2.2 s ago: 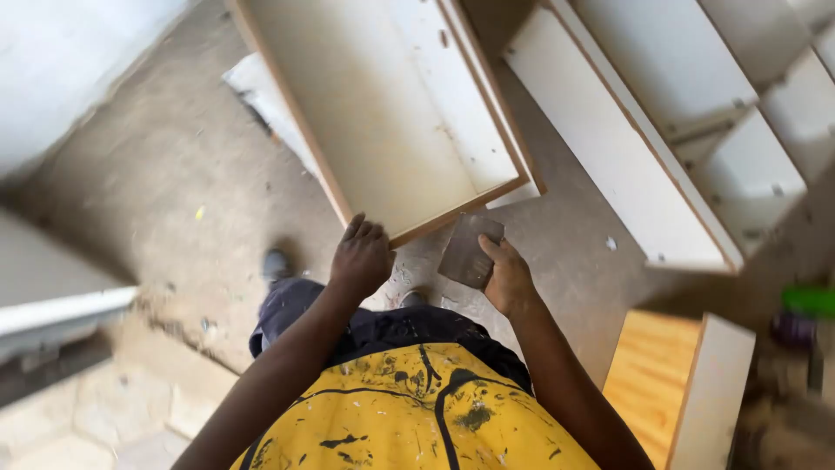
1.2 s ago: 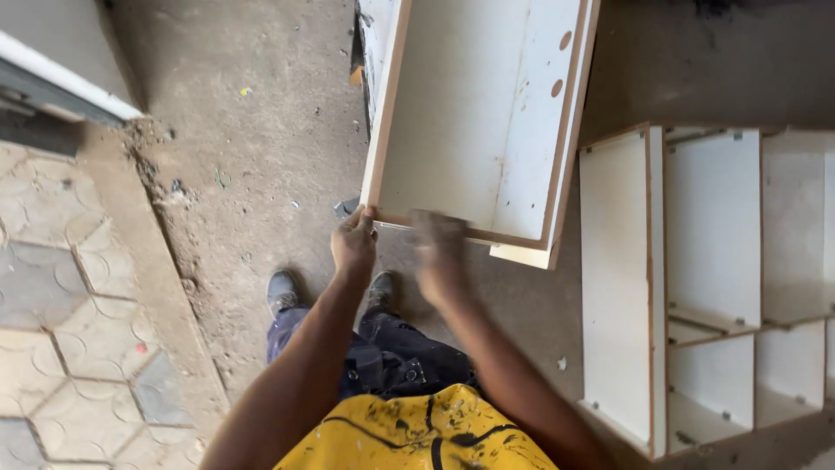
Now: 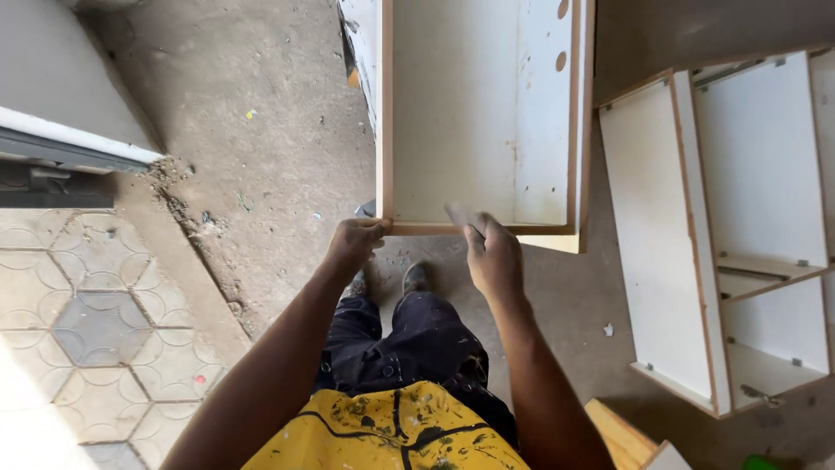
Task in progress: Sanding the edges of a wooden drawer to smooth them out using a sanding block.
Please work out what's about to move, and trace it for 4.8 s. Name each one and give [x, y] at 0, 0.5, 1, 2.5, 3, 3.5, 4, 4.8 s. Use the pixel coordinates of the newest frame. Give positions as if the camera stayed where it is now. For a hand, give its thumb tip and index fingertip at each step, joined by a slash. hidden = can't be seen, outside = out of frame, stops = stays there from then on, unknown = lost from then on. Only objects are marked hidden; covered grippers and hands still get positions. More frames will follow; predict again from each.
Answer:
dark sanding pad: [462, 218] [523, 238] [437, 245] [536, 224] [447, 227] [470, 234] [547, 203] [533, 217]
white wooden drawer with brown edges: [483, 98] [482, 107] [487, 101] [484, 117] [485, 118] [486, 117] [484, 105] [485, 101]
left hand: [393, 218]/[390, 224] [400, 195]/[389, 225] [394, 206]/[381, 215] [387, 220]/[387, 218] [392, 214]/[392, 216] [385, 196]/[381, 218] [408, 214]/[398, 230] [409, 216]/[406, 234]
right hand: [467, 229]/[474, 220] [513, 223]/[536, 237] [425, 239]/[433, 248] [565, 214]/[537, 224] [479, 216]/[478, 230] [457, 219]/[478, 234] [557, 219]/[558, 212] [533, 211]/[523, 210]

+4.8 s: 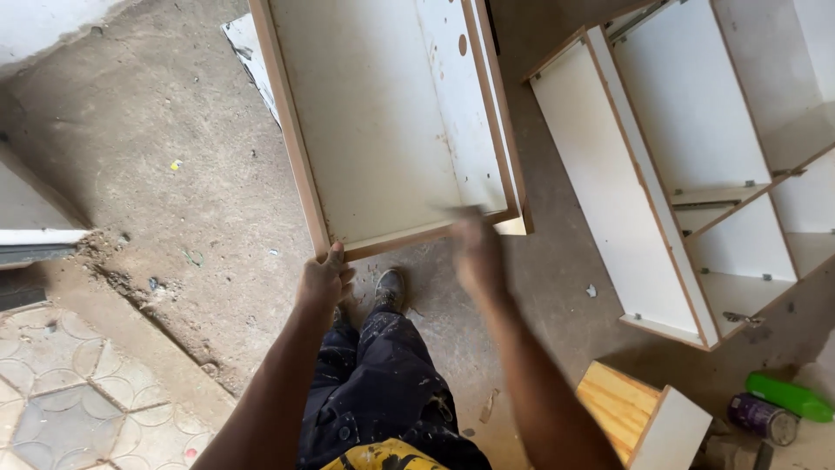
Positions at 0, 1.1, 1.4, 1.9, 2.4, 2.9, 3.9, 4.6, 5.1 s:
dark sanding pad: [462, 213] [463, 221] [472, 261] [439, 246] [486, 231] [512, 237] [447, 242] [393, 267] [451, 227]
white wooden drawer with brown edges: [385, 104] [409, 111] [408, 115] [391, 115] [393, 112] [393, 114] [394, 113] [390, 112] [391, 126]
left hand: [338, 241]/[343, 259] [394, 237]/[385, 233] [363, 243]/[344, 219] [334, 245]/[329, 250] [335, 242]/[326, 249] [333, 244]/[324, 247] [334, 247]/[329, 251] [332, 248]/[329, 252] [313, 239]/[328, 258]
right hand: [458, 207]/[452, 208] [501, 216]/[482, 219] [460, 251]/[470, 250] [428, 257]/[447, 227] [476, 241]/[466, 245] [497, 235]/[492, 253] [435, 266]/[443, 248] [383, 280]/[396, 250] [440, 242]/[441, 222]

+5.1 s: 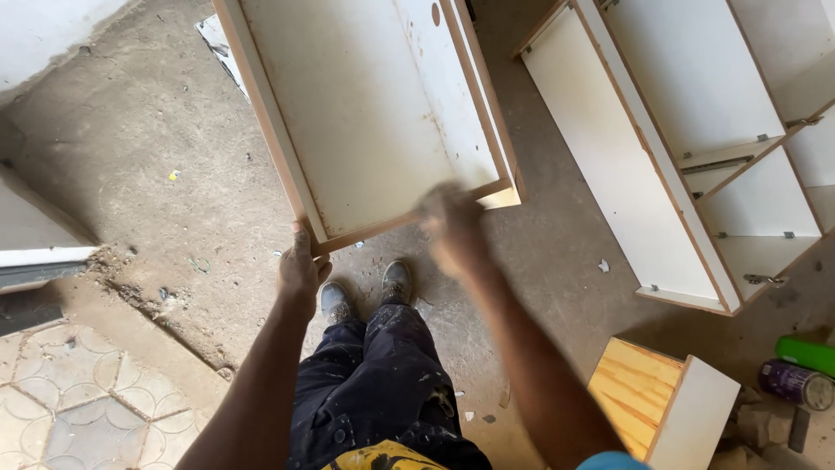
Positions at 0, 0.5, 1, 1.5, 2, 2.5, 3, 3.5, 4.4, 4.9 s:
dark sanding pad: [437, 202] [326, 256] [451, 230] [441, 194] [474, 196] [351, 237] [413, 212] [558, 234] [483, 103] [496, 136]
white wooden drawer with brown edges: [365, 102] [360, 89] [364, 86] [367, 83] [366, 90] [358, 89] [359, 77] [368, 89] [383, 106] [376, 118]
left hand: [293, 223]/[315, 245] [286, 223]/[312, 256] [355, 199]/[354, 201] [360, 187]/[359, 233] [321, 198]/[325, 208] [290, 238]/[311, 251] [314, 241]/[324, 249] [464, 228]/[454, 198] [488, 190]/[481, 207] [483, 196]/[481, 203]
right hand: [427, 219]/[427, 198] [336, 284]/[323, 246] [462, 217]/[480, 220] [460, 189]/[454, 189] [487, 172]/[486, 193] [380, 224]/[372, 208] [404, 238]/[395, 214] [568, 219]/[569, 191] [489, 82]/[495, 85] [497, 109]/[497, 110]

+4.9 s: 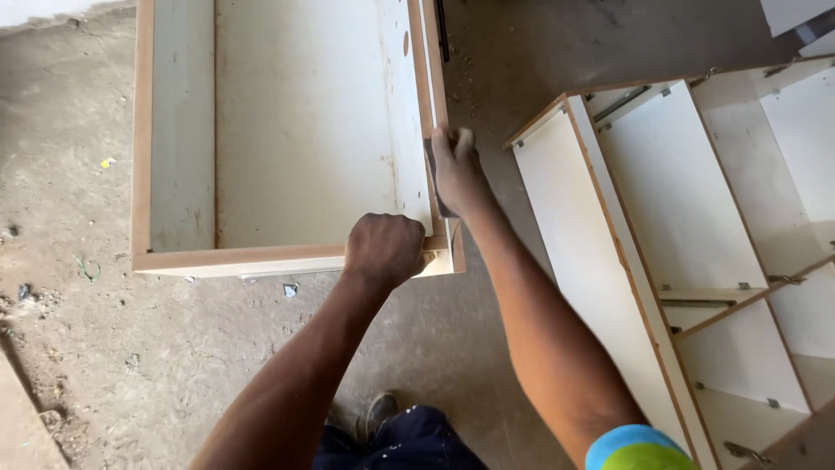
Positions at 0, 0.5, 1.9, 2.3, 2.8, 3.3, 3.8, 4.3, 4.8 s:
dark sanding pad: [437, 174] [466, 251] hidden [452, 262] [472, 264] [476, 255] [456, 296] [471, 276] [477, 304]
white wooden drawer with brown edges: [294, 117] [313, 214] [301, 228] [286, 221] [310, 206] [302, 210] [313, 236] [302, 242] [305, 233]
left hand: [406, 245]/[403, 253] [413, 269]/[415, 256] [427, 263]/[422, 233] [421, 249]/[414, 235] [442, 251]/[423, 226] [441, 259]/[422, 231] [457, 254]/[418, 253] [462, 265]/[455, 231] [448, 238]/[418, 240]
right hand: [438, 135]/[446, 147] [465, 246]/[444, 219] [453, 305]/[467, 272] [477, 276]/[503, 261] [514, 274]/[516, 216] [492, 278]/[491, 212] [440, 295]/[490, 280] [436, 280]/[478, 269] [483, 298]/[503, 290]

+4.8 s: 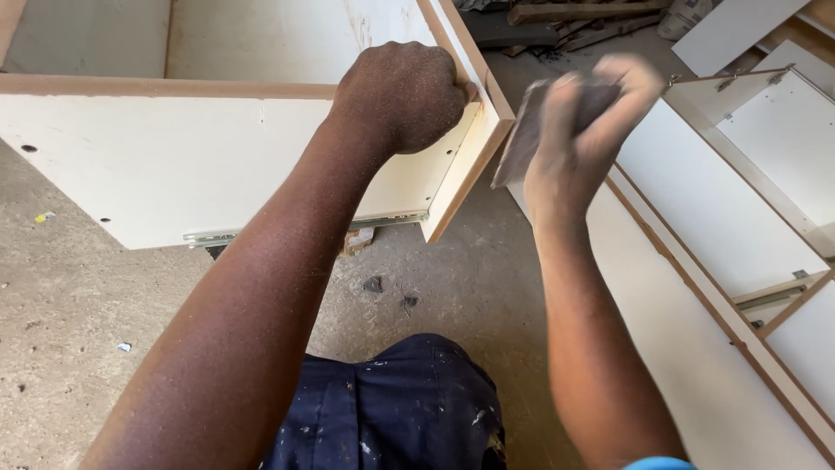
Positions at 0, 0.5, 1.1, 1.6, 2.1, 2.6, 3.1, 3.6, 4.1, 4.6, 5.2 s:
dark sanding pad: [541, 124] [489, 148] [537, 74] [573, 83] [569, 99] [530, 163] [496, 205] [502, 198] [501, 211] [499, 207] [476, 256]
white wooden drawer with brown edges: [248, 78] [258, 74] [258, 76] [293, 87] [317, 90] [323, 94] [330, 99] [340, 102] [337, 109] [343, 137] [342, 106]
left hand: [470, 74]/[424, 106] [457, 121]/[428, 111] [472, 107]/[453, 95] [505, 112]/[489, 112] [529, 107]/[501, 106] [527, 104]/[503, 108] [531, 111]/[512, 116] [530, 108]/[505, 112] [531, 116]/[510, 115] [522, 142]/[510, 143] [533, 119]/[502, 106]
right hand: [555, 83]/[583, 80] [524, 125]/[518, 134] [603, 53]/[579, 34] [651, 72]/[620, 72] [640, 84]/[638, 69] [584, 125]/[593, 118] [546, 174]/[525, 165] [562, 153]/[526, 137] [568, 137]/[527, 114] [552, 166]/[522, 177] [486, 242]/[488, 246]

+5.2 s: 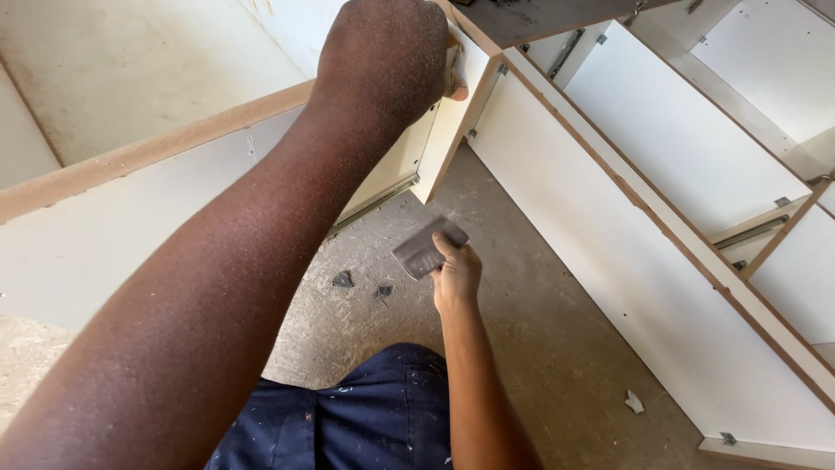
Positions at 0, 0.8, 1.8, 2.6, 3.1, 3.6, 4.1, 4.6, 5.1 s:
dark sanding pad: [427, 247] [430, 197] [438, 182] [468, 198] [481, 90] [432, 195] [448, 145] [454, 147] [450, 164]
white wooden drawer with brown edges: [209, 104] [203, 105] [197, 105] [183, 90] [202, 80] [238, 97] [245, 102] [243, 105] [253, 113]
left hand: [455, 85]/[414, 74] [453, 94]/[420, 72] [457, 88]/[421, 61] [421, 35]/[429, 40] [448, 184]/[435, 213] [405, 169]/[407, 171] [412, 177]/[401, 180] stops
right hand: [435, 230]/[440, 233] [425, 203]/[424, 197] [426, 189]/[442, 164] [482, 191]/[497, 164] [490, 56]/[508, 33] [460, 156]/[458, 147] [493, 134]/[473, 129] [491, 137]/[480, 123] [478, 154]/[471, 130]

